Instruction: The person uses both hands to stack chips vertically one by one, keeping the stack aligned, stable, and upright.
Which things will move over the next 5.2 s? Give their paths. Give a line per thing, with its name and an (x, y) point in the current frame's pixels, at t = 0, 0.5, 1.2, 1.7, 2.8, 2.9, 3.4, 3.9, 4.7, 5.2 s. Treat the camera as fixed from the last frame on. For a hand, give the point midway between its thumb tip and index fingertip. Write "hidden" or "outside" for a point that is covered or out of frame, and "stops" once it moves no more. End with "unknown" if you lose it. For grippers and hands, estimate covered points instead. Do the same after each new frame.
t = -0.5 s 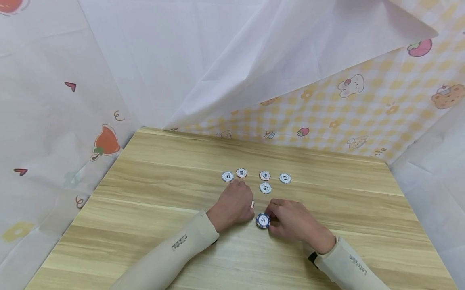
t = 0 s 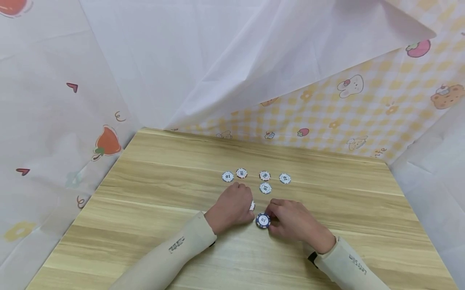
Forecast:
white poker chip with red edge marks: (252, 206) (253, 207) (255, 209) (258, 212) (264, 218) stops
left hand: (243, 211) (244, 210) (246, 213) (250, 216) (257, 221) (257, 221) (259, 222) (258, 223) (251, 222) (251, 222)
right hand: (267, 224) (266, 224) (266, 224) (266, 224) (269, 223) (269, 223) (268, 223) (268, 223) (267, 223) (271, 211)

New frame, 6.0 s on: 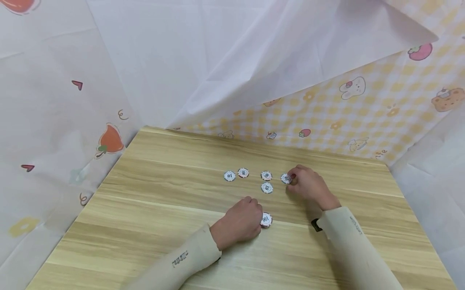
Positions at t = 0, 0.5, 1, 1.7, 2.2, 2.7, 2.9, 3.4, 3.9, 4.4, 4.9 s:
white poker chip marked 10: (286, 179) (286, 178) (286, 179) (287, 189) (286, 192) (284, 195) (284, 197) (283, 201) (280, 205) (279, 207) (276, 211)
right hand: (287, 183) (284, 180) (284, 182) (285, 192) (285, 195) (283, 198) (283, 199) (281, 203) (279, 207) (277, 210) (274, 213)

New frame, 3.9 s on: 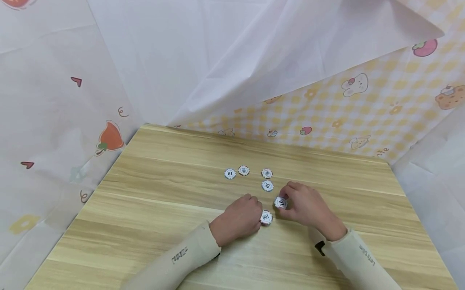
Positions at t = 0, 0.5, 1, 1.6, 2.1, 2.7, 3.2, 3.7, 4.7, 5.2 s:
white poker chip marked 10: (280, 203) (279, 206) (277, 209) (273, 212) (269, 214) (268, 216) stops
right hand: (279, 205) (278, 208) (274, 211) (271, 215) (268, 216) (265, 217) (265, 218) (265, 217) (268, 200) (270, 192)

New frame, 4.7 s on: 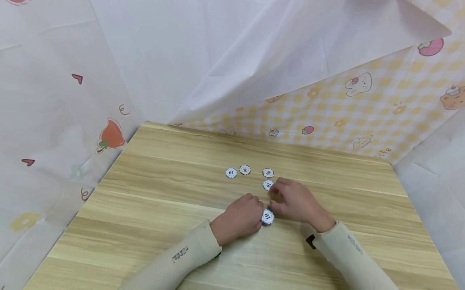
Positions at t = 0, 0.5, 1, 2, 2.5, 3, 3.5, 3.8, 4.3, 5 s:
white poker chip marked 10: (268, 185) (268, 185) (269, 185) (269, 186) (270, 188) (272, 192) (271, 196) (270, 197) (272, 201) (271, 206)
right hand: (269, 200) (272, 192) (269, 190) (267, 189) (269, 190) (270, 195) (270, 199) (269, 201) (270, 203) (270, 208)

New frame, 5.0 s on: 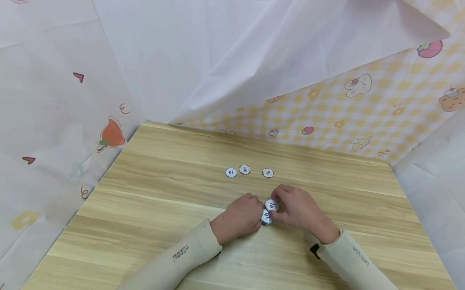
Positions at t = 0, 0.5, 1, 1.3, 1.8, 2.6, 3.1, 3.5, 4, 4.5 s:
white poker chip marked 10: (271, 205) (270, 210) (269, 213) stops
right hand: (270, 208) (268, 212) (267, 215) (266, 216) (266, 217) (266, 211) (269, 199) (270, 190) (268, 179) (266, 176)

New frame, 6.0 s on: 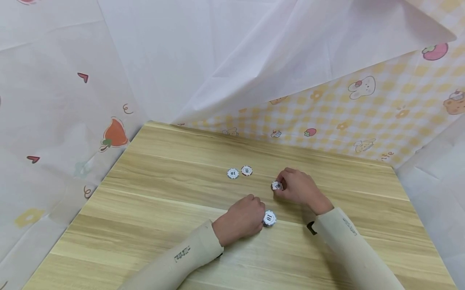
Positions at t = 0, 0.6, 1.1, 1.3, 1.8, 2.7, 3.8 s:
white poker chip with dark edge marks: (277, 186) (276, 190) (276, 194) (277, 195) (278, 197) (279, 200) (273, 213)
right hand: (275, 189) (275, 194) (276, 196) (276, 197) (276, 199) (278, 203) (272, 216)

